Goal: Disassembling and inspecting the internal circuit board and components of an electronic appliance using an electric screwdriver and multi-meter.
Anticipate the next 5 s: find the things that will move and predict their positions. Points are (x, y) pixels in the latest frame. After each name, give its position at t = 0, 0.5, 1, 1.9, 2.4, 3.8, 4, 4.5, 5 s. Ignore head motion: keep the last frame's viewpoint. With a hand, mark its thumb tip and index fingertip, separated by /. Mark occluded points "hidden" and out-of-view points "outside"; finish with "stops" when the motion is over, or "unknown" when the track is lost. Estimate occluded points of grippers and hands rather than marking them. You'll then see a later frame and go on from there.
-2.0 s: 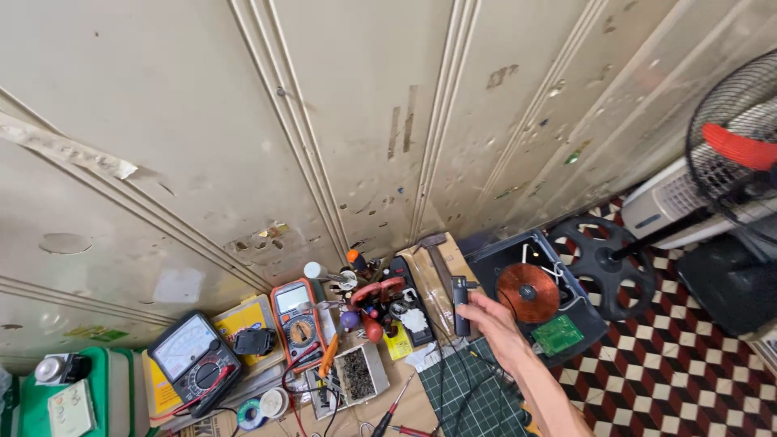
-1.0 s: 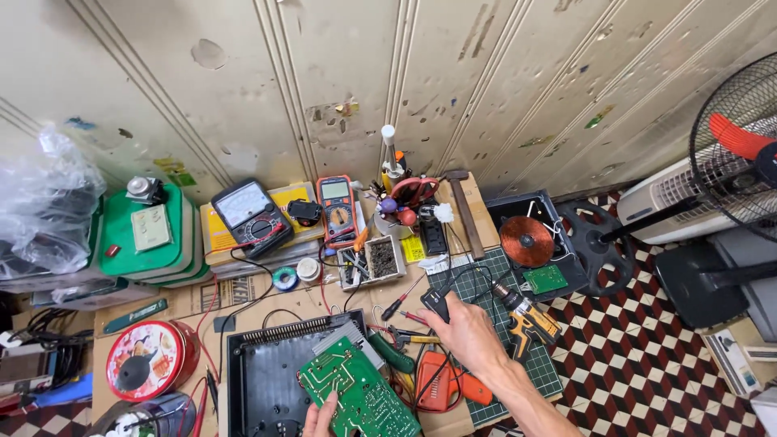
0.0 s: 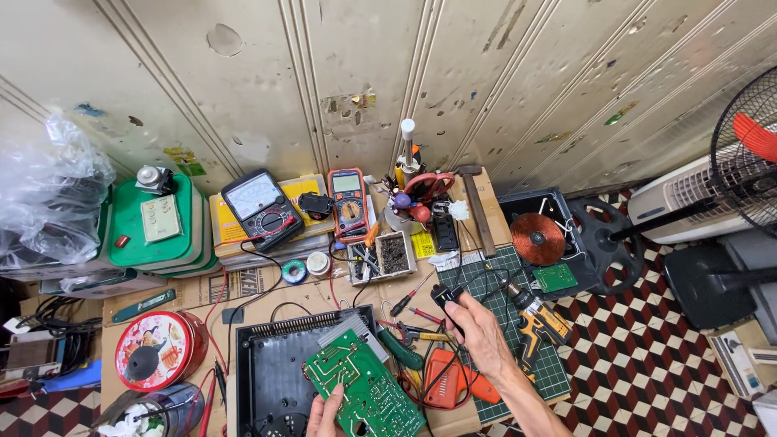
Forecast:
small black corded device: (447, 301) (452, 298) (455, 294) (455, 287) (457, 289) (452, 298) stops
right hand: (452, 304)/(448, 319) (456, 303)/(453, 317) (458, 300)/(457, 317) (459, 291)/(457, 311) (443, 302)/(444, 298) (456, 300)/(446, 313) stops

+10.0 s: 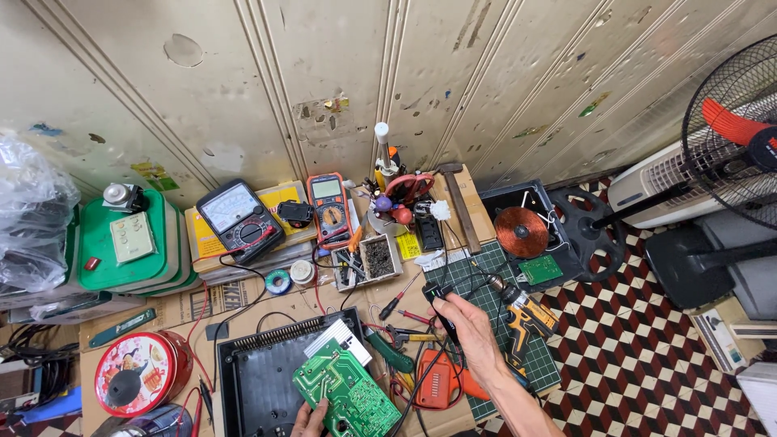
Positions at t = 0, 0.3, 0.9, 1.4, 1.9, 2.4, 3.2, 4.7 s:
small black corded device: (438, 303) (439, 305) (434, 318) (425, 321) (418, 327) (415, 327) (420, 332) (407, 329)
left hand: (322, 400)/(320, 392) (322, 400)/(320, 391) (320, 394)/(307, 380) (423, 352)/(405, 329) (425, 339)/(430, 332) (416, 337)/(424, 337) (415, 339)/(426, 339) (414, 330)/(423, 337)
right hand: (439, 303)/(429, 310) (439, 304)/(429, 310) (436, 305)/(426, 306) (427, 320)/(418, 308) (452, 321)/(432, 318) (451, 344)/(435, 329) (438, 348)/(426, 322) (431, 353)/(423, 329)

